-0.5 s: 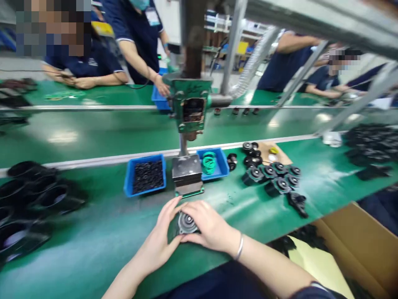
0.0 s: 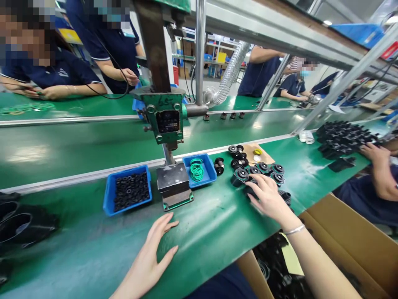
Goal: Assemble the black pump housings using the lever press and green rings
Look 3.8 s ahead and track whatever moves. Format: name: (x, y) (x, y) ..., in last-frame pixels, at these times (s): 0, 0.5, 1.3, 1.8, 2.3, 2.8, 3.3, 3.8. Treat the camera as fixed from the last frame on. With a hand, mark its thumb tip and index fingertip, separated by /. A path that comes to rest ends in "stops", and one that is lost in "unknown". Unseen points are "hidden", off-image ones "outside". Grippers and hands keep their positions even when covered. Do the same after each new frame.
black cylindrical rotor with impeller disc: (220, 162) (220, 166) (183, 210) (159, 241) (167, 233) (172, 217) (169, 226) (169, 223)
left hand: (172, 242)/(172, 215) (171, 247)/(177, 227) (177, 246)/(176, 221) (156, 251)/(150, 245) (125, 190)/(130, 187) (126, 187)/(132, 183) (158, 231)/(161, 226) (159, 220)/(163, 217)
right hand: (249, 194)/(245, 184) (219, 162)/(221, 158) (179, 212)/(179, 199) (171, 236)/(164, 229) (176, 236)/(175, 227) (177, 223)/(182, 212) (178, 229)/(180, 217) (182, 228)/(175, 224)

